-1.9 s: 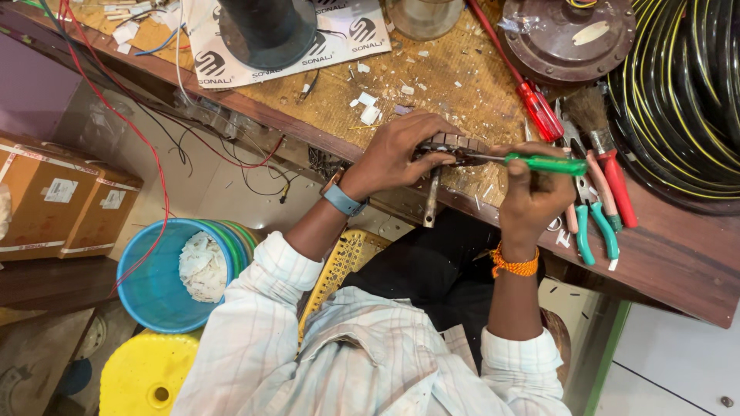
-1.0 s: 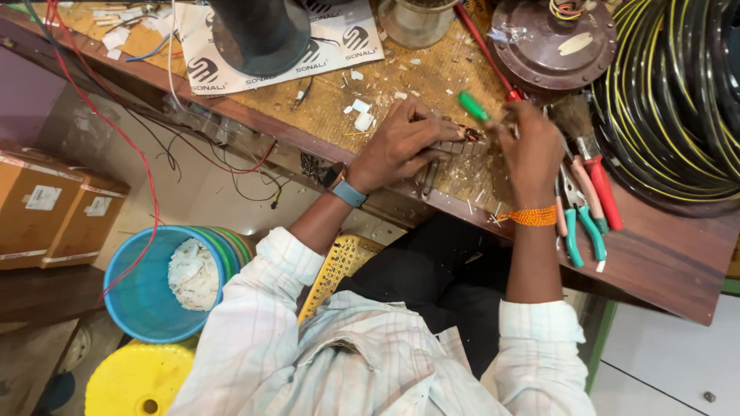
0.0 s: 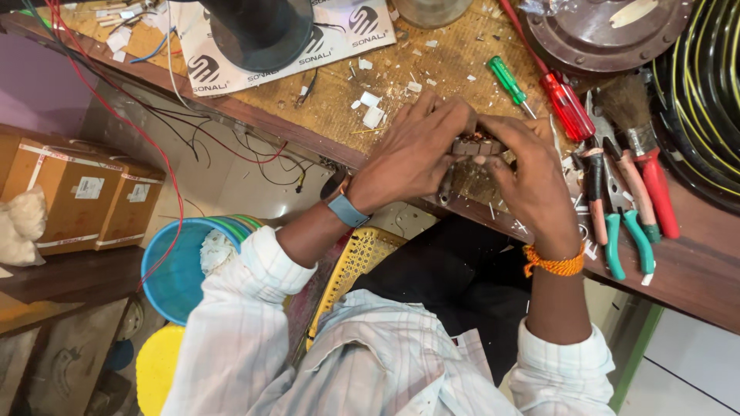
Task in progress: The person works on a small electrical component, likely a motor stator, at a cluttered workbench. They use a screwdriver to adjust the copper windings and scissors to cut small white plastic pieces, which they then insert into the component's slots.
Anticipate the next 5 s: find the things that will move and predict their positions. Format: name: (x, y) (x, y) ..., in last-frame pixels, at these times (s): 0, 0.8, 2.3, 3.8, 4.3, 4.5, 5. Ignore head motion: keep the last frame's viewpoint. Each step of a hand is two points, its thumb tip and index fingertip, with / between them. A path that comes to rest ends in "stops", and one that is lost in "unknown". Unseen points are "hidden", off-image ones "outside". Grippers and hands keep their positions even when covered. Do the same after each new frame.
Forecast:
copper-wound motor stator with shaft: (472, 146) (444, 133) stops
steel scissors: (568, 173) (568, 173) (578, 196) (514, 298) (495, 288) (495, 287) (490, 281)
small white plastic piece: hidden hidden hidden (501, 262) (493, 252) (493, 253) (484, 250)
left hand: (446, 158)/(462, 125) (351, 116)/(356, 90) (353, 169)/(351, 165) (497, 255)/(500, 252) (493, 244)/(491, 244) (493, 244)/(490, 245) (485, 241)/(483, 245)
right hand: (487, 163)/(483, 118) outside (569, 237)/(596, 223) (469, 346)/(463, 304) (458, 350)/(453, 299) (459, 351)/(454, 300) (460, 345)/(454, 311)

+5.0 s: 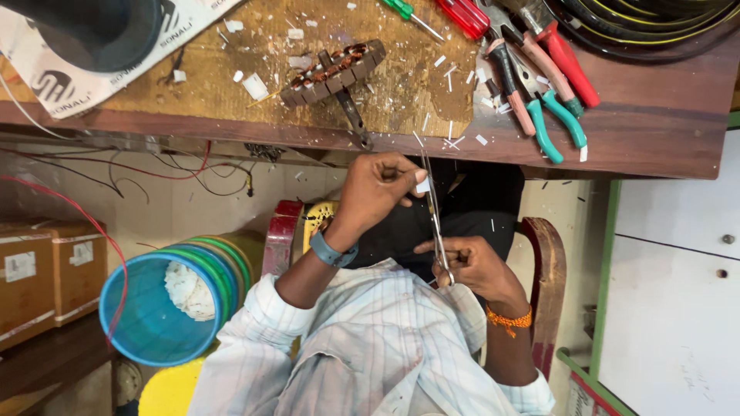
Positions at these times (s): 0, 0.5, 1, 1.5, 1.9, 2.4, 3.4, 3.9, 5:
steel scissors: (434, 214) (443, 227) (495, 191) (493, 220) (482, 208) (432, 207) (402, 225) (472, 192) (409, 222)
small white plastic piece: (423, 183) (408, 175) (414, 216) (419, 218) (417, 208) (398, 188) (384, 187) stops
left hand: (421, 173)/(421, 178) (404, 166)/(409, 167) (408, 219)/(415, 209) (415, 219)/(414, 214) (408, 219)/(413, 210) (394, 183)/(400, 176) (383, 175)/(381, 179) (374, 186)/(378, 179) (378, 180)/(383, 181)
right hand: (435, 284)/(421, 253) (438, 276)/(431, 261) (422, 225)/(434, 199) (420, 224)/(430, 212) (414, 208)/(425, 199) (407, 260)/(400, 223) (401, 285)/(391, 256) (414, 258)/(415, 214) (401, 282)/(400, 264)

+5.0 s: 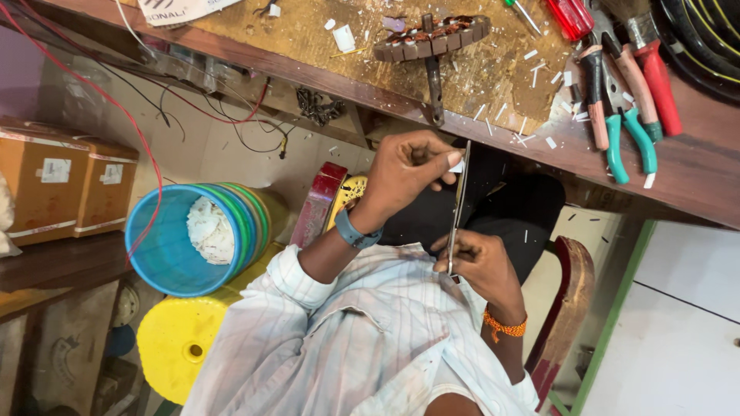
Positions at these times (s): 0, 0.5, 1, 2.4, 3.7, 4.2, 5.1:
steel scissors: (459, 208) (587, 174) (578, 76) stops
small white plastic piece: (457, 164) (444, 157) (442, 164) hidden (488, 198) (474, 180) (483, 218)
left hand: (454, 153)/(455, 158) (441, 154)/(445, 145) (436, 161)/(434, 158) (469, 255)/(469, 253) (479, 191)/(481, 194) (464, 186)/(459, 183) (473, 229)/(482, 210)
right hand: (437, 264)/(438, 248) (551, 206)/(566, 179) (496, 159)/(498, 132) (474, 229)/(466, 224) (493, 202)/(504, 200) (480, 176)/(479, 171) (488, 210)/(485, 211)

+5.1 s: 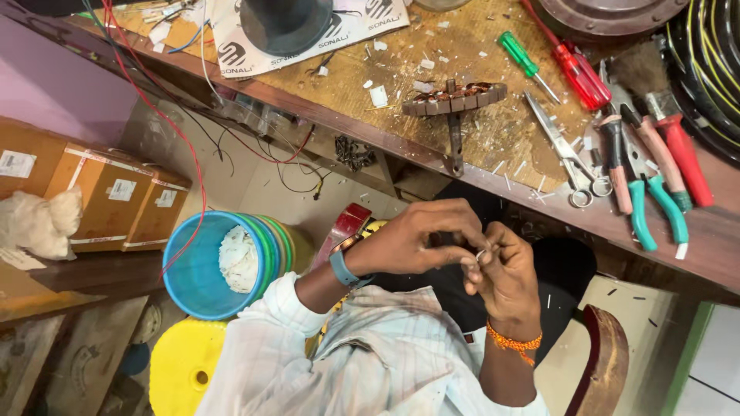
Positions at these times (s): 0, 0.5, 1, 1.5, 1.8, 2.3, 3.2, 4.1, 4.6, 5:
copper-wound motor stator with shaft: (454, 99) (454, 99) (476, 98) (478, 114) (476, 119) (469, 121) (471, 122) (474, 116) (476, 124) (472, 123)
small white plastic piece: (481, 254) (514, 240) (597, 226) (509, 120) (496, 121) (493, 122) (481, 128) (477, 122) (474, 128) (471, 126)
left hand: (470, 259)/(478, 244) (460, 194)/(461, 154) (461, 106)/(474, 81) (472, 127)/(475, 99) (471, 128)/(488, 90) (479, 135)/(495, 83) (474, 137)/(470, 105) (481, 134)/(466, 101) (475, 139)/(467, 102) (473, 139)/(465, 110)
right hand: (488, 249)/(487, 252) (517, 246)/(519, 237) (595, 213)/(608, 214) (517, 119)/(519, 115) (511, 126)/(508, 119) (501, 124)/(507, 116) (502, 135)/(491, 130) (503, 127)/(488, 120) (484, 129)/(478, 124) (490, 139)/(482, 127)

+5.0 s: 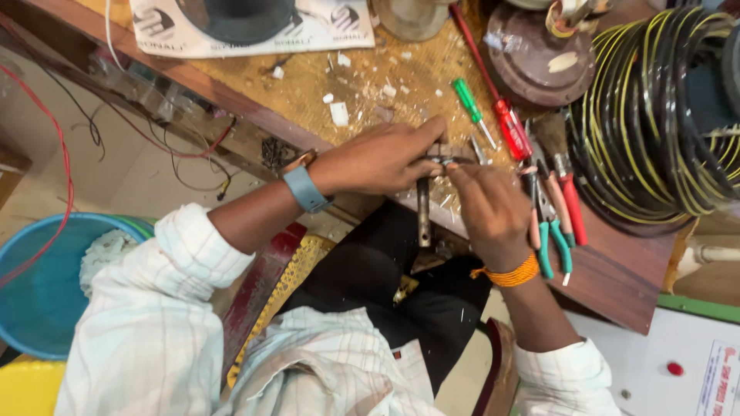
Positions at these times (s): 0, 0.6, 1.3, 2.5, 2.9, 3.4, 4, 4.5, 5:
copper-wound motor stator with shaft: (437, 156) (435, 154) (432, 147) (432, 170) (431, 172) (434, 170) (457, 145) (474, 144) (471, 146)
small white plastic piece: (443, 162) (440, 163) (441, 155) (434, 182) (426, 182) (432, 184) (460, 154) (474, 151) (470, 154)
left hand: (436, 172)/(432, 141) (432, 170)/(429, 136) (435, 165)/(431, 133) (421, 182)/(439, 157) (432, 178)/(441, 153) (419, 187)/(445, 147) (452, 162)/(458, 126) (469, 164)/(466, 123) (464, 162)/(461, 120)
right hand: (457, 177)/(455, 165) (457, 180)/(451, 161) (455, 179)/(449, 167) (452, 191)/(456, 144) (447, 190)/(455, 146) (432, 193)/(456, 159) (464, 160)/(484, 131) (481, 156)/(491, 129) (479, 161)/(485, 132)

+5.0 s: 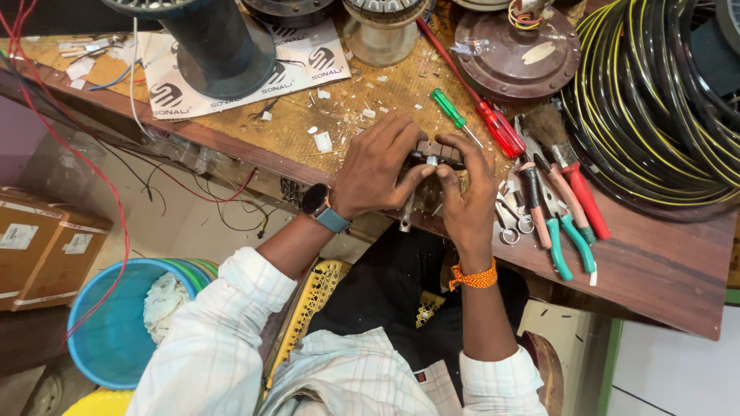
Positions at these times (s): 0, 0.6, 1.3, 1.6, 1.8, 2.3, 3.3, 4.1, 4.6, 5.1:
copper-wound motor stator with shaft: (431, 154) (425, 157) (431, 162) (427, 164) (425, 165) (425, 173) (420, 175) (422, 176) (427, 172) (419, 178)
left hand: (431, 169)/(417, 132) (427, 170)/(414, 142) (428, 176)/(416, 148) (425, 179)/(415, 148) (424, 180)/(411, 154) (412, 195)/(418, 163) (410, 191)/(423, 156) (408, 191)/(411, 167) (402, 183)/(416, 163) (409, 202)/(417, 163)
right hand: (435, 165)/(444, 138) (430, 163)/(442, 135) (434, 171)/(444, 147) (433, 174)/(442, 150) (436, 175)/(439, 152) (447, 195)/(442, 165) (442, 188)/(444, 152) (446, 188)/(443, 159) (447, 182)/(449, 157) (486, 127)/(483, 120)

